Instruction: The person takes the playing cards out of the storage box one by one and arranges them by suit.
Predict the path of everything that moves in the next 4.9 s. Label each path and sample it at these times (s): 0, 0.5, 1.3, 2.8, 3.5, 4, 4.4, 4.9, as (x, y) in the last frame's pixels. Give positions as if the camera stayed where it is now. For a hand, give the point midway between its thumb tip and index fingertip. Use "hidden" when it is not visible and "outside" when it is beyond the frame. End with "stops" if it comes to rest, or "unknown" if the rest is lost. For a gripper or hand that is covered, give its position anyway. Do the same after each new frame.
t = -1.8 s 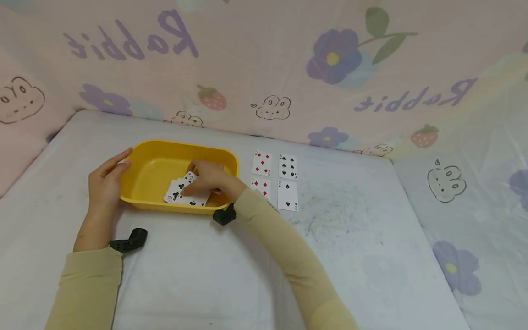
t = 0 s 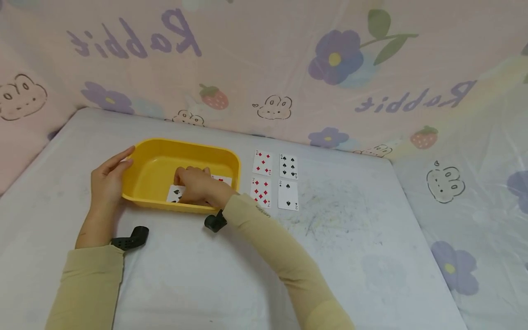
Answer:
seven of spades card: (182, 193) (175, 172) (207, 162) (285, 212) (294, 227) stops
right hand: (177, 194) (180, 163) (214, 152) (291, 203) (299, 219) (288, 202) (265, 180) (234, 160)

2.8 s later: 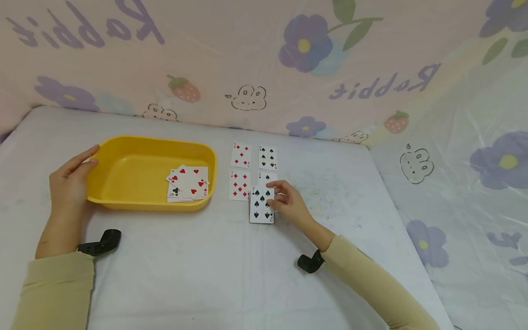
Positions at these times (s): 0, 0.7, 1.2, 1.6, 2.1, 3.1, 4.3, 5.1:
seven of spades card: (262, 204) (272, 218) stops
four of hearts card: (189, 182) (189, 182) (189, 182) (189, 182) (189, 182) (186, 183) (171, 164) (218, 148)
right hand: (270, 195) (279, 210) (267, 194) (241, 174) (207, 155) (173, 171) (178, 153) (223, 139)

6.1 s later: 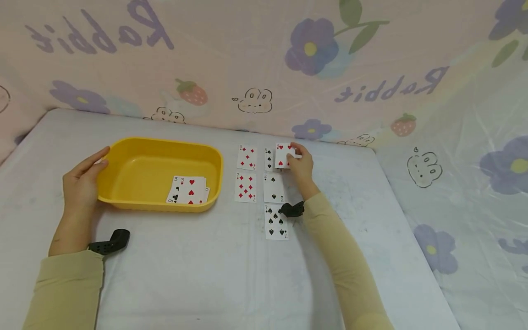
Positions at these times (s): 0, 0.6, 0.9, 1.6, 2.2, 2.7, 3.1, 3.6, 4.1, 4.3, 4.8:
four of hearts card: (285, 156) (294, 164) stops
three of hearts card: (191, 191) (191, 191) (191, 191) (191, 191) (191, 191) (191, 191) (191, 190) (188, 189) (184, 188) (183, 187) (182, 174)
right hand: (292, 149) (305, 157) (304, 157) (262, 145) (215, 153) (189, 163) (181, 180) (181, 189) (176, 181) (174, 181) (181, 166)

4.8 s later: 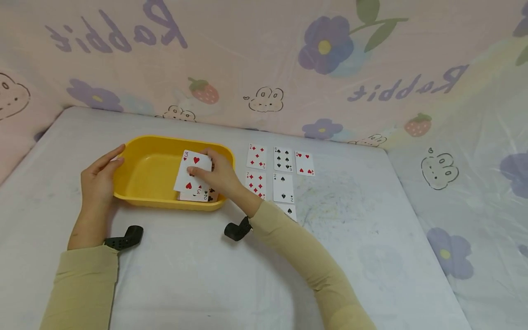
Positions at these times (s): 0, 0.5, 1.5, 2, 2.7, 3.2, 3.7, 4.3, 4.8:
three of hearts card: (194, 172) (197, 163) (260, 171) (286, 176) (310, 188) stops
right hand: (192, 165) (201, 147) (261, 154) (287, 166) (311, 181) (311, 184) (302, 169) (259, 148) (220, 149)

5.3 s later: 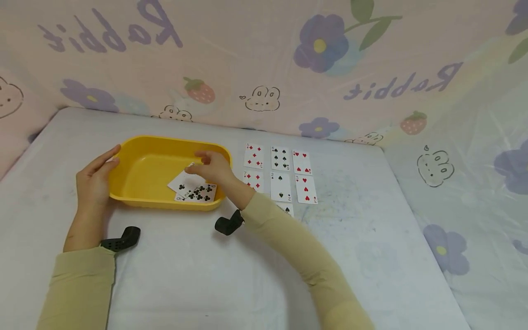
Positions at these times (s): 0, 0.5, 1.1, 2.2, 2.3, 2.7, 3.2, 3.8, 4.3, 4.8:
two of clubs card: (186, 181) (187, 178) (187, 170) (272, 139) (284, 140) (317, 152) (325, 163) stops
right hand: (191, 162) (190, 177) (196, 158) (278, 129) (289, 131) (321, 141) (327, 153) (322, 152) (291, 143) (254, 135)

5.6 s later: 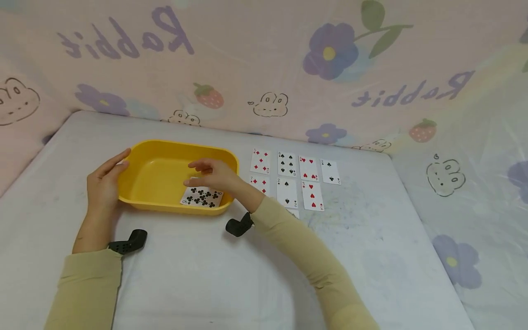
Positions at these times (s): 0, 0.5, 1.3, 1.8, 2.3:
ten of clubs card: (202, 197) (201, 198) (201, 188) (194, 179) (225, 158)
right hand: (188, 174) (186, 192) (191, 182) (188, 166) (224, 145)

